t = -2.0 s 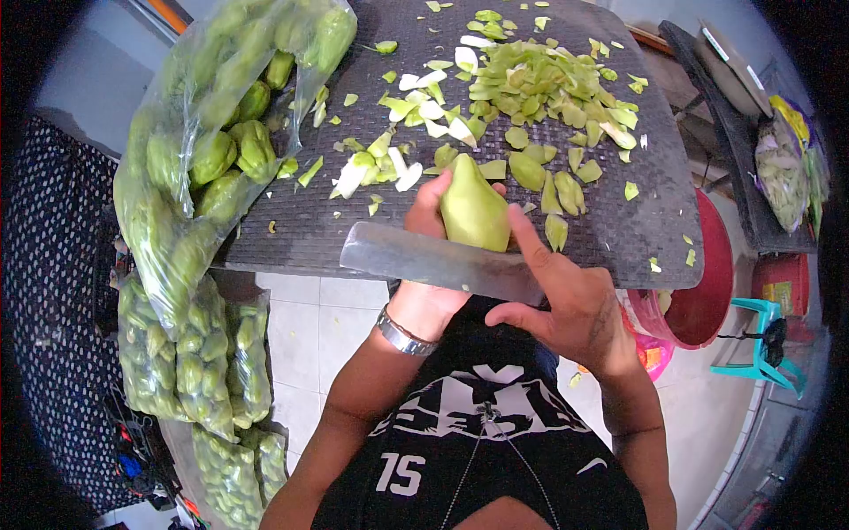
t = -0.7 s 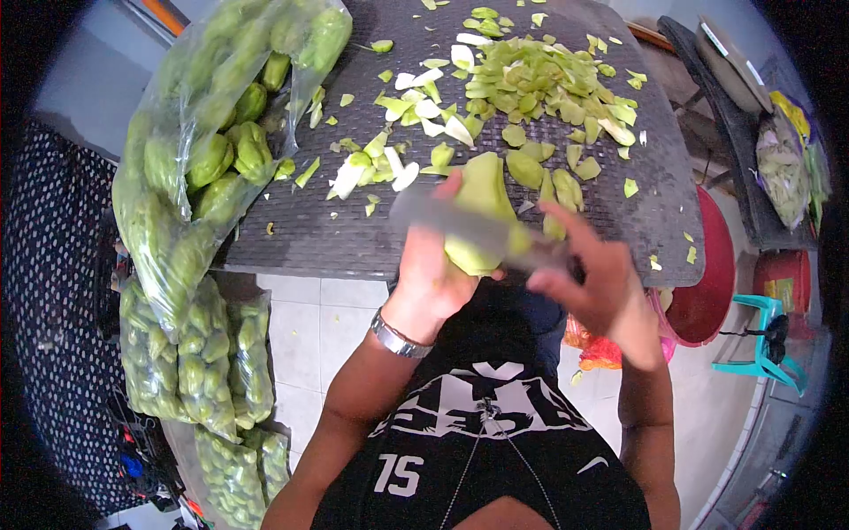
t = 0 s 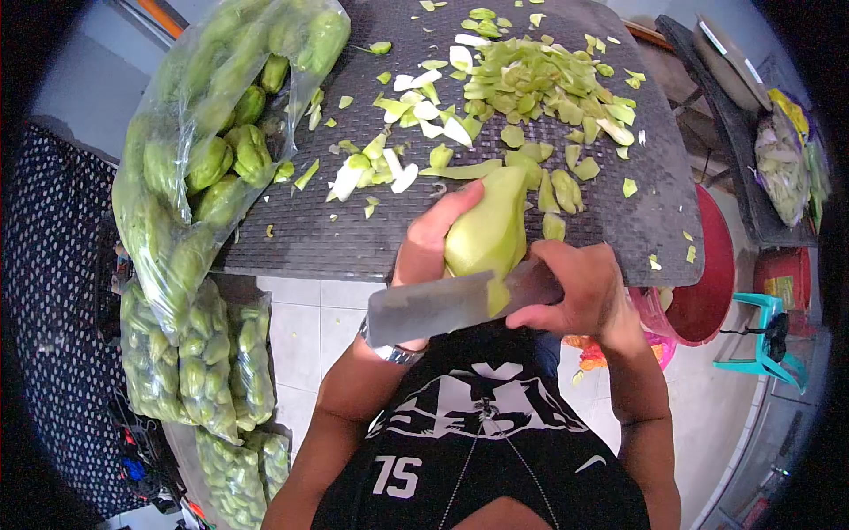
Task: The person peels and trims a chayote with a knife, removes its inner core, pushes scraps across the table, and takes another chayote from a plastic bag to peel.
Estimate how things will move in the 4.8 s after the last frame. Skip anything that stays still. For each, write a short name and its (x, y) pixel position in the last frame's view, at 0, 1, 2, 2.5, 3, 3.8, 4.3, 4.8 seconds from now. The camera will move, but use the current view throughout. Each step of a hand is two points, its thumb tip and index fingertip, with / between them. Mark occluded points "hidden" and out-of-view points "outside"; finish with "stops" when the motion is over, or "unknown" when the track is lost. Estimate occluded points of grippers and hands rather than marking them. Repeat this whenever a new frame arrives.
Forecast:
peeled pale green chayote: (488, 225) (451, 203) (452, 232) (475, 217) (464, 225) (473, 228) (468, 231) (474, 216)
broad knife with black handle: (464, 299) (528, 180) (593, 145) (463, 261) (539, 168) (553, 170) (549, 163) (466, 264)
left hand: (465, 183)/(499, 192) (421, 166)/(471, 172) (423, 190)/(475, 193) (451, 184)/(488, 188) (436, 183)/(480, 188) (449, 191)/(487, 198) (443, 190)/(483, 202) (444, 181)/(484, 191)
right hand: (503, 322)/(537, 262) (557, 233)/(582, 235) (610, 179)/(621, 206) (490, 298)/(534, 261) (555, 216)/(573, 224) (568, 216)/(581, 221) (580, 200)/(607, 193) (496, 297)/(534, 263)

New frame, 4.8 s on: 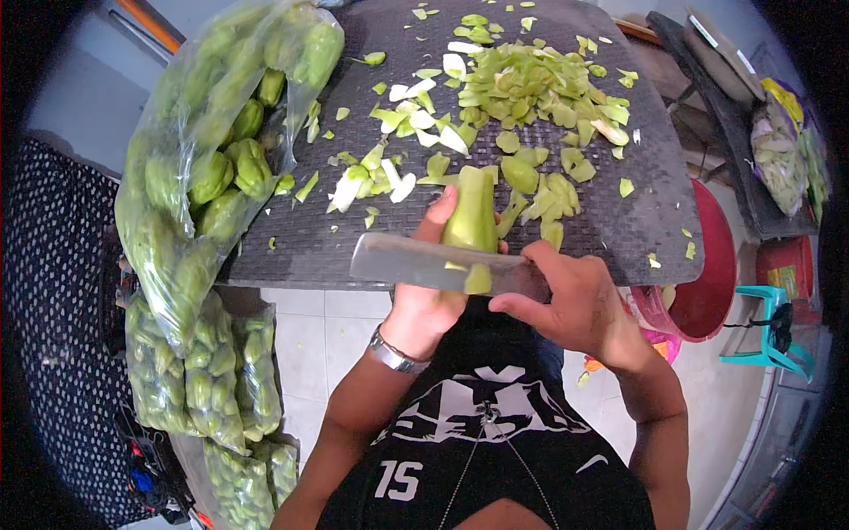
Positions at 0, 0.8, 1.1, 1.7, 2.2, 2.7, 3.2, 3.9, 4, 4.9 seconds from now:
peeled pale green chayote: (471, 223) (477, 221) (477, 235) (460, 236) (470, 220) (473, 227) (476, 255) (475, 252) (468, 241) (481, 230)
broad knife with black handle: (464, 270) (462, 269) (479, 246) (493, 203) (463, 269) (531, 195) (493, 206) (538, 158) (570, 162) (476, 259)
left hand: (440, 190)/(481, 198) (441, 193)/(484, 197) (431, 210)/(481, 211) (424, 188)/(469, 192) (437, 189)/(475, 194) (441, 188)/(485, 199) (444, 210)/(493, 215) (444, 205)/(497, 212) (436, 199)/(489, 204) (443, 197)/(489, 197)
right hand: (495, 302)/(532, 267) (505, 301)/(535, 263) (518, 279)/(553, 239) (531, 254)/(554, 245) (493, 300)/(529, 259) (542, 246)/(555, 243) (526, 247)/(555, 230) (563, 194)/(582, 199) (588, 168)/(583, 218) (514, 292)/(542, 246)

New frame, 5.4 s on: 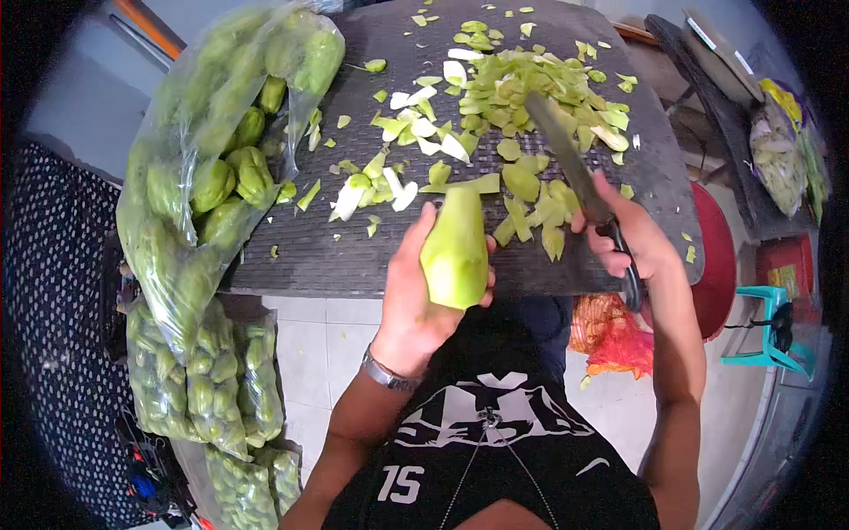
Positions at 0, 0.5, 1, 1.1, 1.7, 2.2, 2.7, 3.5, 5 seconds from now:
peeled pale green chayote: (455, 250) (464, 223) (464, 231) (467, 237) (472, 241) (471, 220) (461, 240) (466, 250) (468, 223)
broad knife with black handle: (573, 172) (457, 277) (551, 188) (494, 216) (550, 190) (461, 277) (538, 179) (560, 171) (461, 284)
left hand: (426, 209)/(480, 219) (433, 194)/(471, 197) (438, 194)/(478, 198) (442, 194)/(481, 197) (441, 200)/(495, 202) (437, 197)/(481, 194) (432, 203)/(480, 207) (438, 211)/(486, 221) (438, 194)/(479, 202)
right hand: (591, 180)/(576, 231) (489, 315)/(525, 271) (562, 213)/(566, 241) (529, 258)/(555, 248) (568, 213)/(565, 245) (500, 308)/(535, 266) (550, 231)/(565, 231) (572, 210)/(586, 211) (494, 318)/(530, 271)

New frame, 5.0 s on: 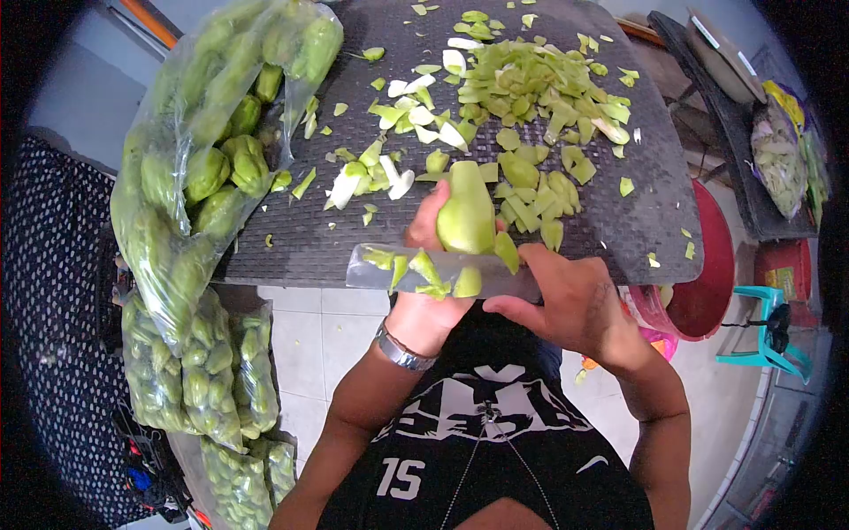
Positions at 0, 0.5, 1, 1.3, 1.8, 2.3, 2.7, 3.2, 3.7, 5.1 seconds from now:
peeled pale green chayote: (466, 212) (458, 242) (439, 249) (466, 285) (409, 282) (333, 263) (335, 257) (325, 273) (230, 290) (239, 289)
broad knife with black handle: (458, 274) (565, 163) (587, 152) (518, 165) (420, 228) (336, 208) (336, 206) (322, 217) (201, 241) (215, 245)
pile of chayote peels and scraps: (529, 85) (529, 85) (529, 85) (529, 85) (529, 85) (518, 77) (519, 82) (513, 67) (483, 69) (483, 69)
left hand: (435, 182)/(476, 191) (427, 203)/(480, 199) (416, 219)/(463, 212) (475, 261)/(494, 242) (388, 213)/(432, 222) (290, 207)/(345, 210) (293, 203)/(346, 204) (276, 220)/(330, 215) (167, 271)/(199, 240) (177, 271)/(213, 244)
right hand: (491, 310)/(528, 263) (585, 199)/(591, 214) (625, 139)/(578, 171) (559, 214)/(572, 190) (540, 262)/(564, 242) (502, 122)/(511, 110) (581, 172)/(613, 138) (515, 80)/(531, 83) (318, 262)/(296, 234) (404, 204)/(379, 175)

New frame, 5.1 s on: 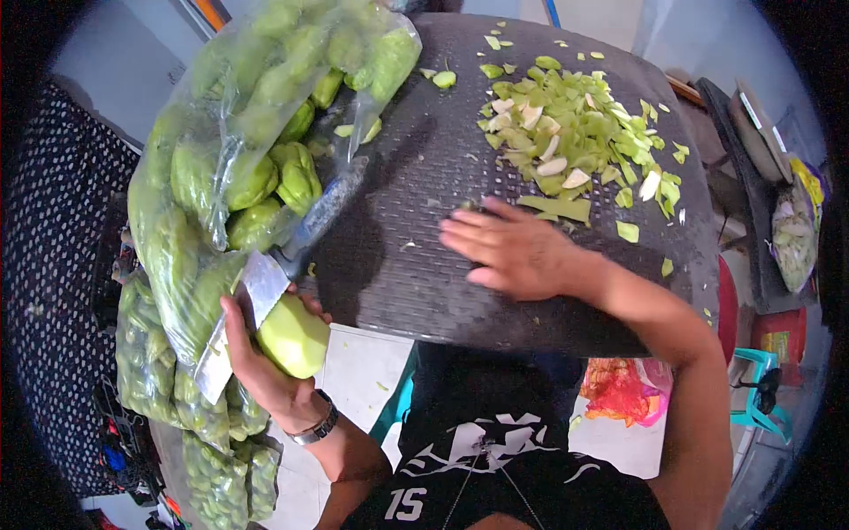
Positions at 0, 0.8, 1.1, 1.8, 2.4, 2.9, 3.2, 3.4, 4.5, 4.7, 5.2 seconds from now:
peeled pale green chayote: (291, 334) (310, 326) (323, 322) (340, 327) (400, 314) (503, 294) (497, 304) (486, 311) (506, 301) (527, 297) (533, 302)
broad knife with black handle: (265, 278) (286, 266) (304, 266) (329, 270) (402, 258) (595, 192) (635, 204) (775, 273) (611, 292) (547, 332) (544, 335)
pile of chayote peels and scraps: (568, 130) (576, 95) (568, 94) (554, 74) (554, 82) (560, 90) stops
left hand: (215, 302)/(262, 276) (230, 294)/(288, 273) (252, 287)/(311, 274) (270, 284)/(334, 269) (352, 253)/(399, 248) (498, 246)/(532, 244) (494, 264)/(523, 265) (482, 272)/(509, 277) (486, 250)/(512, 248) (506, 252)/(524, 248) (507, 263)/(534, 255)
right hand: (476, 263)/(453, 227) (526, 127)/(517, 110) (637, 144)/(662, 123) (546, 89)/(579, 91) (599, 98)/(597, 87) (601, 253)/(609, 230) (629, 257)/(618, 267) (744, 277)/(723, 245) (584, 355)/(582, 317) (561, 389)/(572, 322) (565, 383)/(568, 310)

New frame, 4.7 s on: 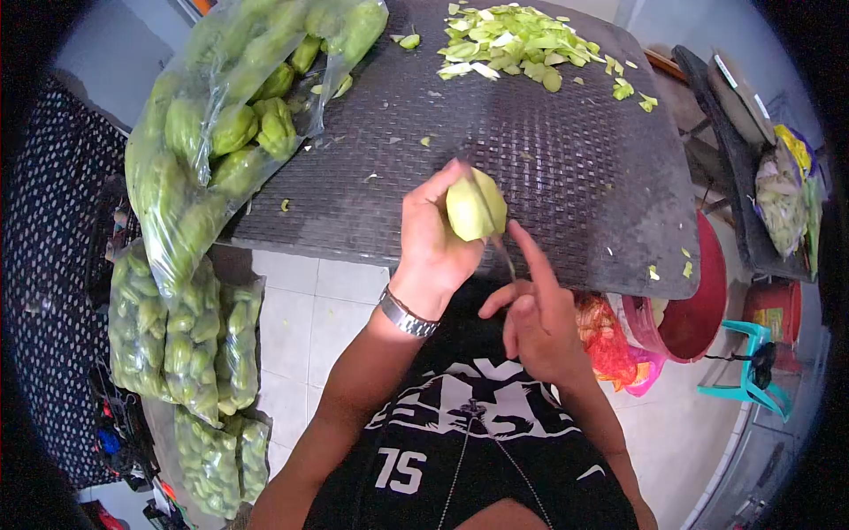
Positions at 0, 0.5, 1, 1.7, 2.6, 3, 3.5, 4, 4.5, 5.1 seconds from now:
peeled pale green chayote: (475, 205) (481, 209) (485, 210) (482, 219) (484, 243) (500, 228) (507, 221) (509, 248) (496, 266) (498, 277)
broad knife with black handle: (494, 232) (490, 233) (499, 220) (480, 231) (452, 277) (502, 250) (493, 237) (478, 254) (451, 289) (456, 282)
left hand: (449, 160)/(470, 161) (451, 170)/(479, 165) (458, 167)/(483, 168) (459, 172)/(480, 172) (474, 176)/(491, 188) (448, 162)/(495, 173) (468, 143)/(497, 156) (495, 181)/(505, 195) (506, 190)/(524, 213) (467, 192)/(507, 211)
right hand: (511, 284)/(524, 229) (512, 275)/(517, 216) (518, 270)/(520, 212) (500, 278)/(521, 207) (492, 311)/(515, 223) (515, 286)/(522, 229) (513, 283)/(534, 218) (511, 296)/(529, 212) (513, 319)/(517, 232) (506, 313)/(510, 230)

